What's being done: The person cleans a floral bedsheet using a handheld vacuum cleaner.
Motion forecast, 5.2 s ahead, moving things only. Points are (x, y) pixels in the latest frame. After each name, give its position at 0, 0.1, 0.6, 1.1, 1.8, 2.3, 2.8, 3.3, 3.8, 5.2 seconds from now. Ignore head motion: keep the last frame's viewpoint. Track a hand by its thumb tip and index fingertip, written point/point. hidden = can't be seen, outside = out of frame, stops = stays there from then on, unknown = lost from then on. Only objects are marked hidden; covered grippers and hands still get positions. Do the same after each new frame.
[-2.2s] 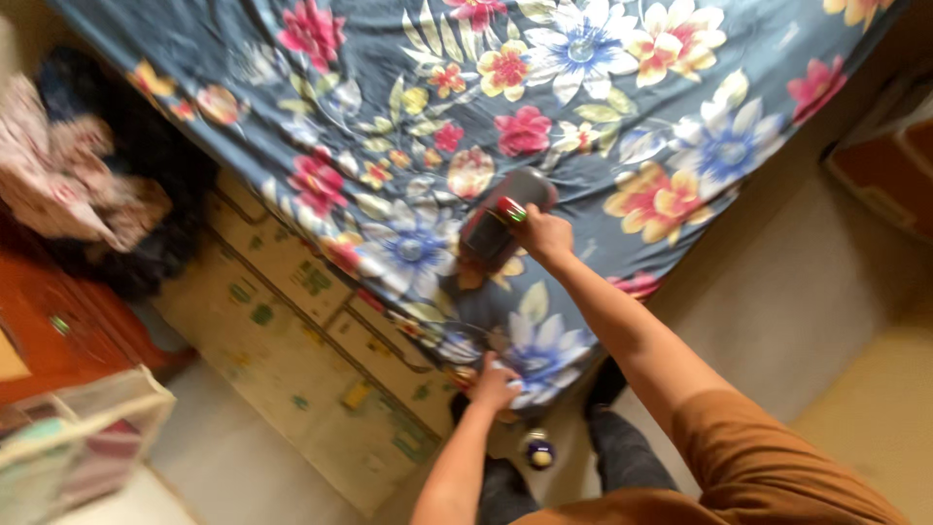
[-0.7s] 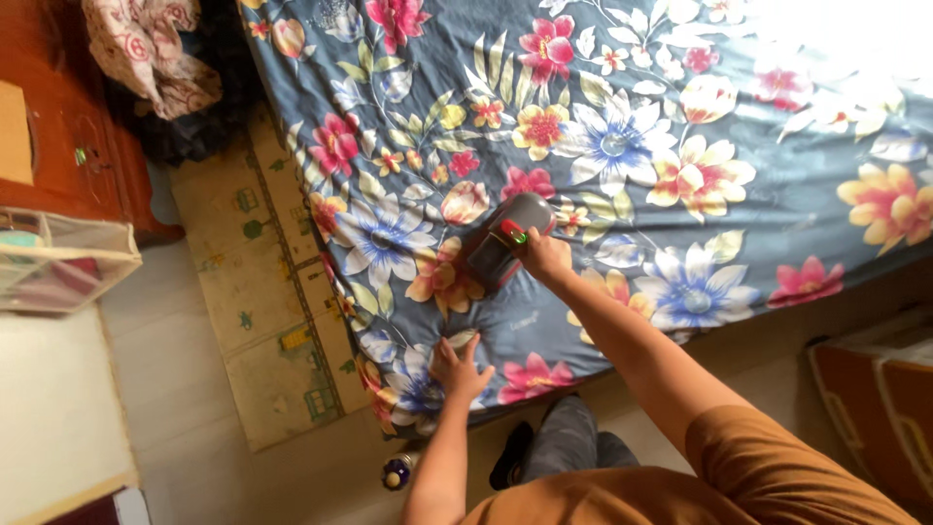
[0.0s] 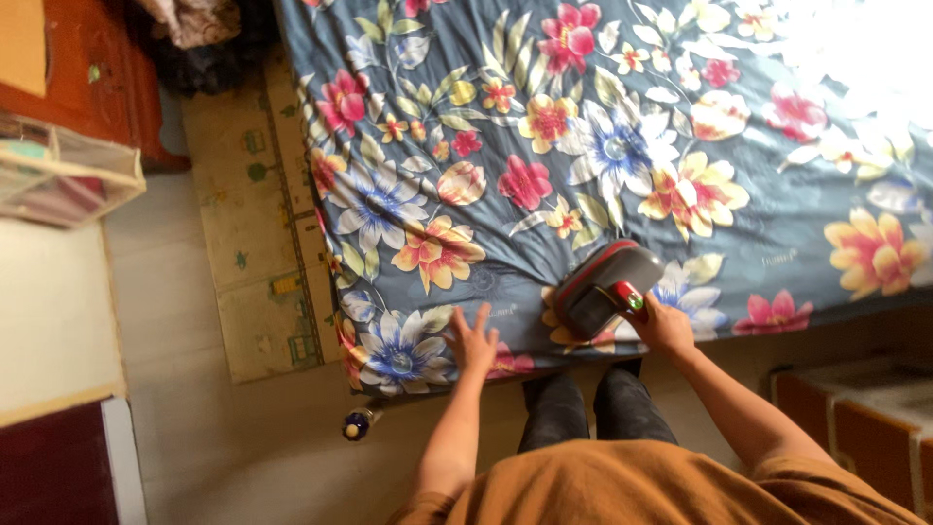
gray and red handheld vacuum cleaner: (606, 290) (600, 284) (521, 221) (674, 252) (614, 177) (519, 94) (468, 33) (486, 60) (600, 152) (593, 35)
left hand: (494, 329)/(479, 301) (512, 340)/(500, 312) (511, 346)/(498, 315) (560, 299)/(542, 273) (586, 296)/(566, 253) (585, 293)/(564, 251) (586, 291)/(565, 253) (584, 292)/(563, 252) (586, 293)/(564, 247) (632, 251)/(593, 201)
right hand: (624, 310)/(642, 297) (618, 303)/(637, 296) (525, 230)/(545, 215) (699, 269)/(716, 252) (624, 194)/(647, 192) (520, 105)/(539, 99) (467, 41)/(486, 30) (488, 71)/(508, 59) (609, 167)/(632, 160) (593, 45)/(614, 36)

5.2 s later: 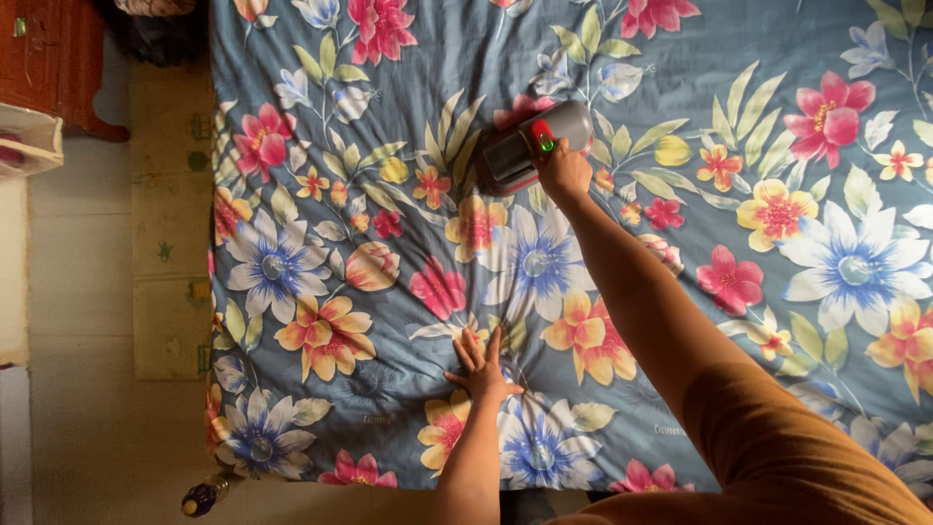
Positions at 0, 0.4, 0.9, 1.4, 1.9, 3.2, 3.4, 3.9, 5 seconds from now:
gray and red handheld vacuum cleaner: (535, 147) (610, 228) (715, 356) (689, 188) (665, 93) (822, 241) (824, 172) (834, 81) (885, 316)
left hand: (522, 392)/(495, 327) (524, 393)/(495, 329) (619, 387)/(614, 330) (614, 396)/(615, 332) (613, 395)/(614, 332) (678, 346)/(686, 280) (676, 347)/(683, 282) (672, 346)/(678, 282) (757, 304)/(759, 231)
right hand: (532, 159)/(559, 153) (615, 243)/(641, 240) (721, 390)/(751, 394) (692, 205)/(712, 212) (663, 102)/(692, 100) (810, 267)/(838, 275) (820, 185)/(841, 201) (822, 92)/(852, 101) (872, 343)/(899, 358)

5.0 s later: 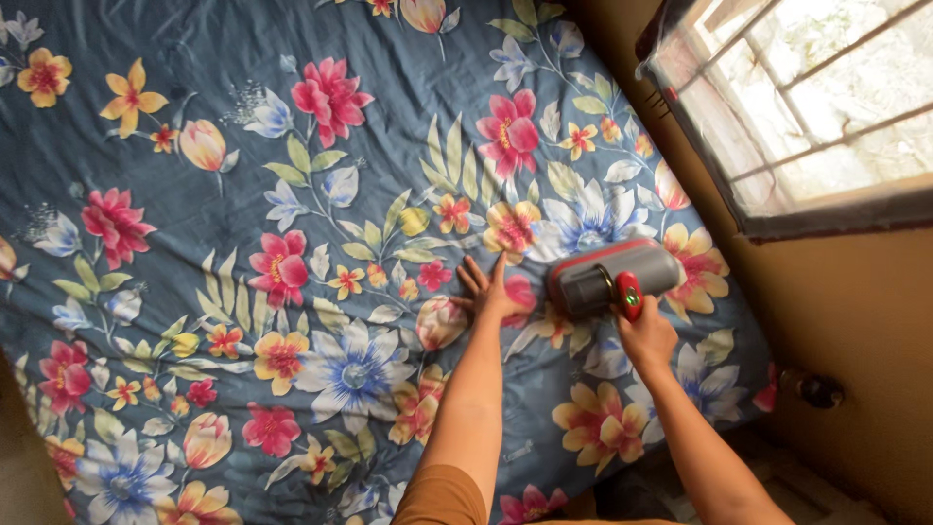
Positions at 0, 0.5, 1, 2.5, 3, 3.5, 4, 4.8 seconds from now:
gray and red handheld vacuum cleaner: (614, 279) (560, 114) (526, 17) (514, 29) (519, 30) (606, 204) (684, 356) (684, 287)
left hand: (528, 310)/(499, 250) (530, 314)/(498, 255) (528, 317)/(499, 263) (532, 316)/(502, 261) (529, 314)/(500, 259) (527, 317)/(502, 266) (535, 440)/(531, 403) (544, 459)/(540, 424)
right hand: (613, 307)/(639, 309) (560, 130)/(585, 135) (524, 26)/(552, 13) (515, 40)/(540, 28) (518, 45)/(546, 30) (610, 221)/(635, 213) (682, 386)/(713, 388) (679, 303)/(710, 304)

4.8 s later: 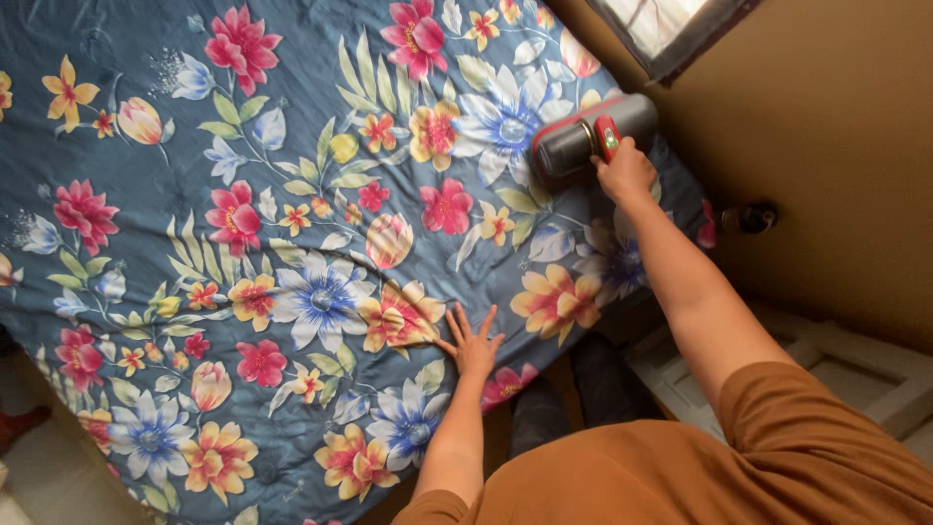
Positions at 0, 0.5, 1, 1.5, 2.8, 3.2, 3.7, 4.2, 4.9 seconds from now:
gray and red handheld vacuum cleaner: (593, 140) (625, 249) (641, 159) (634, 250) (591, 252) (447, 315) (445, 330) (504, 313) (376, 428)
left hand: (504, 336)/(492, 304) (507, 366)/(501, 330) (508, 371)/(501, 328) (506, 382)/(500, 342) (504, 395)/(500, 362) (486, 400)/(469, 378) (381, 431)/(367, 462) (395, 466)/(400, 460) (396, 468)/(404, 468)
right hand: (591, 156)/(621, 150) (618, 274)/(647, 276) (634, 171)/(663, 173) (625, 272)/(653, 276) (608, 281)/(626, 263) (474, 321)/(474, 299) (468, 341)/(471, 313) (534, 321)/(537, 299) (391, 437)/(386, 411)

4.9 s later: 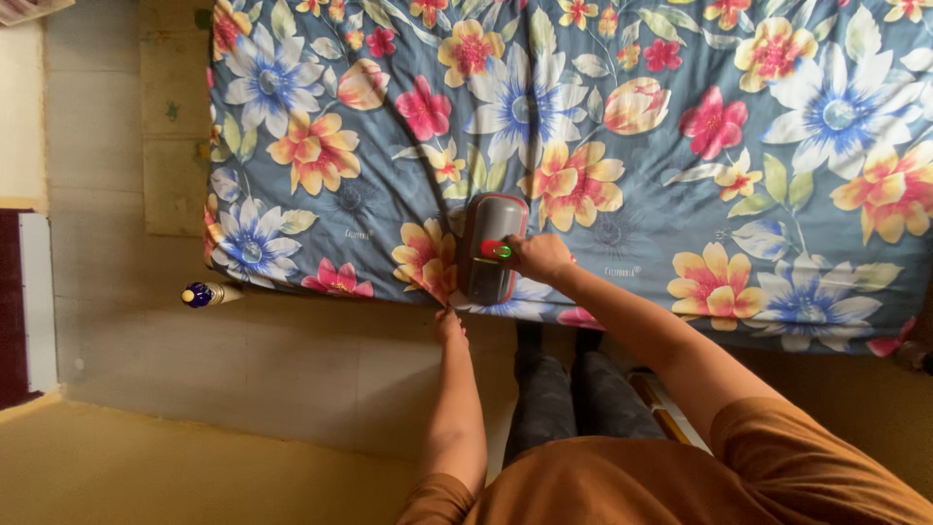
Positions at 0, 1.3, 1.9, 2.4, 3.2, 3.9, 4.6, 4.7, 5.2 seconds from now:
gray and red handheld vacuum cleaner: (493, 248) (423, 226) (355, 208) (471, 224) (281, 191) (325, 208) (250, 97) (234, 74) (252, 77)
left hand: (448, 296)/(451, 302) (372, 285)/(376, 291) (317, 269)/(319, 277) (299, 277)/(304, 283) (234, 234)/(213, 230) (214, 236)/(220, 241) (251, 224)/(240, 181) (259, 231)/(245, 189) (254, 224)/(248, 186)
right hand: (501, 265)/(510, 243) (441, 245)/(458, 227) (364, 225)/(380, 201) (485, 246)/(506, 228) (293, 208)/(312, 191) (333, 225)/(355, 213) (251, 113)/(278, 115) (236, 92)/(262, 88) (254, 91)/(282, 81)

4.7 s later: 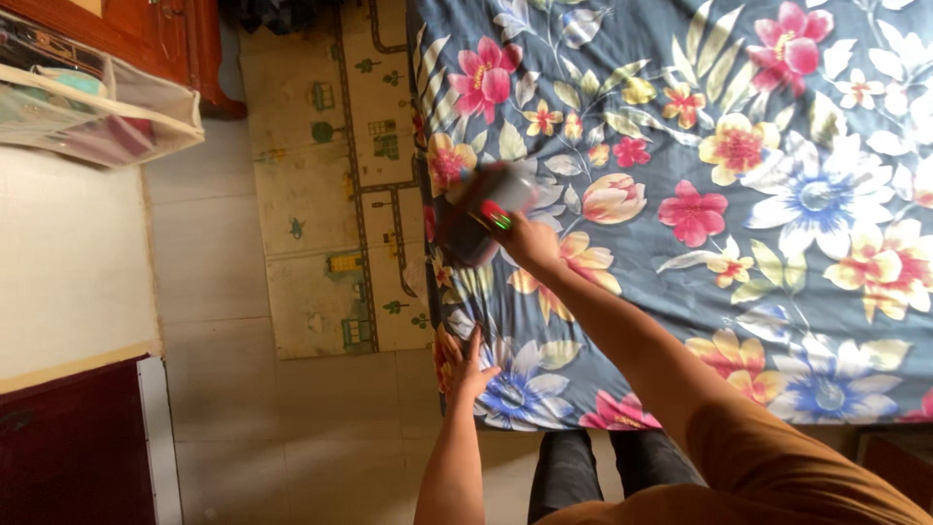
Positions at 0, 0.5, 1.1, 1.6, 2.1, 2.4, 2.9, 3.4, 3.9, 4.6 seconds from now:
gray and red handheld vacuum cleaner: (483, 213) (511, 214) (637, 275) (484, 135) (539, 177) (668, 279) (668, 277) (576, 124) (606, 148) (761, 326)
left hand: (497, 369)/(473, 325) (497, 364)/(475, 321) (500, 295)/(455, 257) (494, 294)/(457, 260) (495, 290)/(457, 257) (492, 292)/(458, 259) (554, 335)/(503, 290) (553, 333)/(501, 291) (556, 334)/(503, 290) (652, 369)/(644, 316)
right hand: (492, 232)/(511, 221) (521, 230)/(539, 212) (652, 306)/(680, 306) (485, 152)/(504, 139) (547, 193)/(565, 180) (678, 309)/(707, 307) (679, 307)/(708, 307) (575, 136)/(599, 135) (611, 165)/(635, 159) (763, 358)/(784, 352)

